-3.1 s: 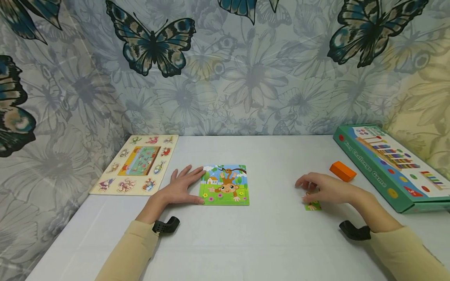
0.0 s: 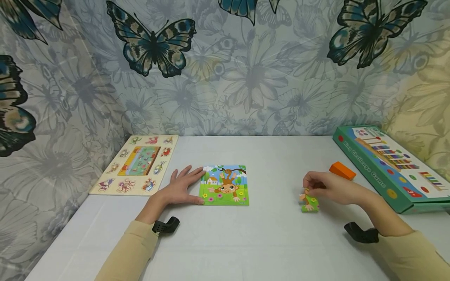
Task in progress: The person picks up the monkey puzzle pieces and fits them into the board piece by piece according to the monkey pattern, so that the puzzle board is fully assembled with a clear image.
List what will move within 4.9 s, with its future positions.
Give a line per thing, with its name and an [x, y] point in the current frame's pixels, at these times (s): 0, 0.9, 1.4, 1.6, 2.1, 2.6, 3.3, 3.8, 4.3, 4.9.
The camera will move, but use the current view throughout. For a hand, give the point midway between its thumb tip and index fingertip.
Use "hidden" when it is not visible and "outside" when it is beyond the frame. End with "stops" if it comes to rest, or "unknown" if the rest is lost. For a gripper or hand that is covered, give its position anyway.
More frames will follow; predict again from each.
green monkey jigsaw piece: [309, 202] [272, 199] [258, 197] [254, 195] [241, 192] stops
right hand: [313, 193] [277, 191] [265, 190] [259, 188] [246, 185] [242, 186] [241, 194] [242, 195] [243, 193] [245, 188]

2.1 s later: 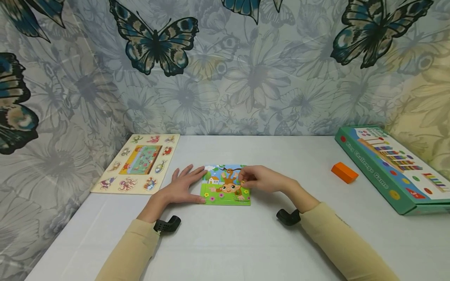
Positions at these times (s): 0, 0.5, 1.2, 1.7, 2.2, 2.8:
right hand: [248, 185] [244, 186] [243, 194] [243, 195] [244, 192] [247, 188]

